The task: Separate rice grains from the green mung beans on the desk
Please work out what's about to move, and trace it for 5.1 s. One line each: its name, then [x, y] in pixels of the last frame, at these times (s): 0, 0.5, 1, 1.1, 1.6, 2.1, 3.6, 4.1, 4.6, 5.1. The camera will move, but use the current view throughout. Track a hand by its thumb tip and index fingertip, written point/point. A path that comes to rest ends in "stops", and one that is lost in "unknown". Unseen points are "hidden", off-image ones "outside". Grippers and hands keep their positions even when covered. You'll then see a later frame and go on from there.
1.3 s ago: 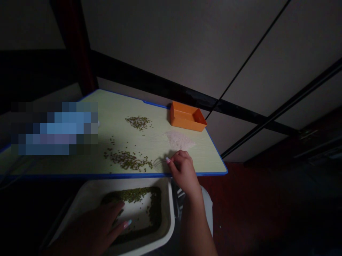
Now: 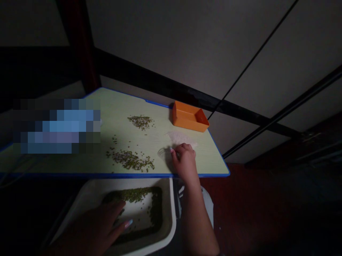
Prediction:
small clear plastic spoon: [165, 151] [173, 142] [149, 163] [147, 162] [155, 155] [172, 145] [170, 156] [166, 163] [167, 160] [152, 155]
right hand: [172, 151]/[172, 155] [180, 141]/[179, 146] [155, 161]/[157, 167] [154, 161]/[156, 166] [162, 154]/[163, 159] [179, 145]/[178, 152] [177, 154]/[177, 159] [175, 160]/[175, 165] [173, 158]/[174, 164] [159, 154]/[160, 159]

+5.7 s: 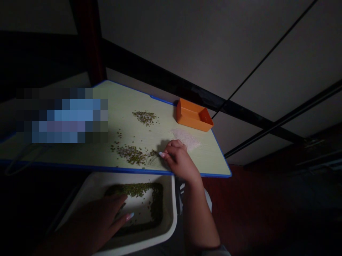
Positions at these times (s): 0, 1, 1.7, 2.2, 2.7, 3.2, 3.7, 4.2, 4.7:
small clear plastic spoon: [154, 157] [150, 154] [149, 157] [147, 157] stops
right hand: [161, 154]/[164, 160] [156, 152]/[160, 158] [156, 154]/[160, 161] [154, 155]/[158, 161] [152, 154]/[156, 160] stops

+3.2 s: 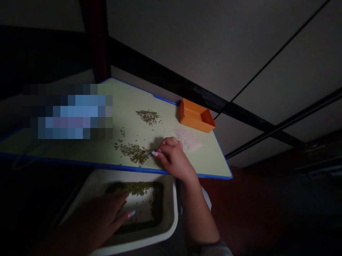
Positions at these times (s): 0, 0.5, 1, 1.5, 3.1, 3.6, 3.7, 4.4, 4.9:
small clear plastic spoon: [147, 155] [146, 157] [146, 156] [148, 156] [178, 150] [169, 151] [170, 152] [171, 157] [173, 159]
right hand: [154, 153]/[157, 159] [153, 156]/[157, 161] [153, 155]/[156, 161] [154, 154]/[157, 160] [185, 150]/[184, 157] [177, 150]/[177, 157] [177, 150]/[178, 158] [178, 155]/[179, 162] [181, 157]/[183, 165]

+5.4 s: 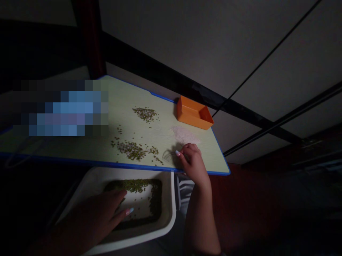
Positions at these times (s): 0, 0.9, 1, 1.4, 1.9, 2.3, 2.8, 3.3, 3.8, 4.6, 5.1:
small clear plastic spoon: [170, 154] [166, 153] [166, 153] [167, 156] [167, 156] [167, 156] [169, 155] [168, 155] [165, 150] [168, 146] [166, 146]
right hand: [177, 152]/[179, 159] [172, 150]/[174, 156] [173, 151]/[175, 157] [173, 154]/[176, 161] [174, 153]/[176, 161] [174, 154]/[177, 160] [177, 153]/[179, 159] [176, 154]/[178, 159] [172, 149]/[172, 154] [175, 145]/[175, 151] [172, 144]/[173, 150]

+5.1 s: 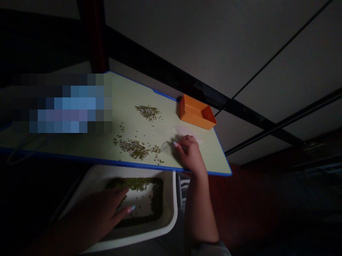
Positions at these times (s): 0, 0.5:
small clear plastic spoon: [168, 145] [173, 139]
right hand: [175, 143]/[175, 149] [180, 139]/[180, 144]

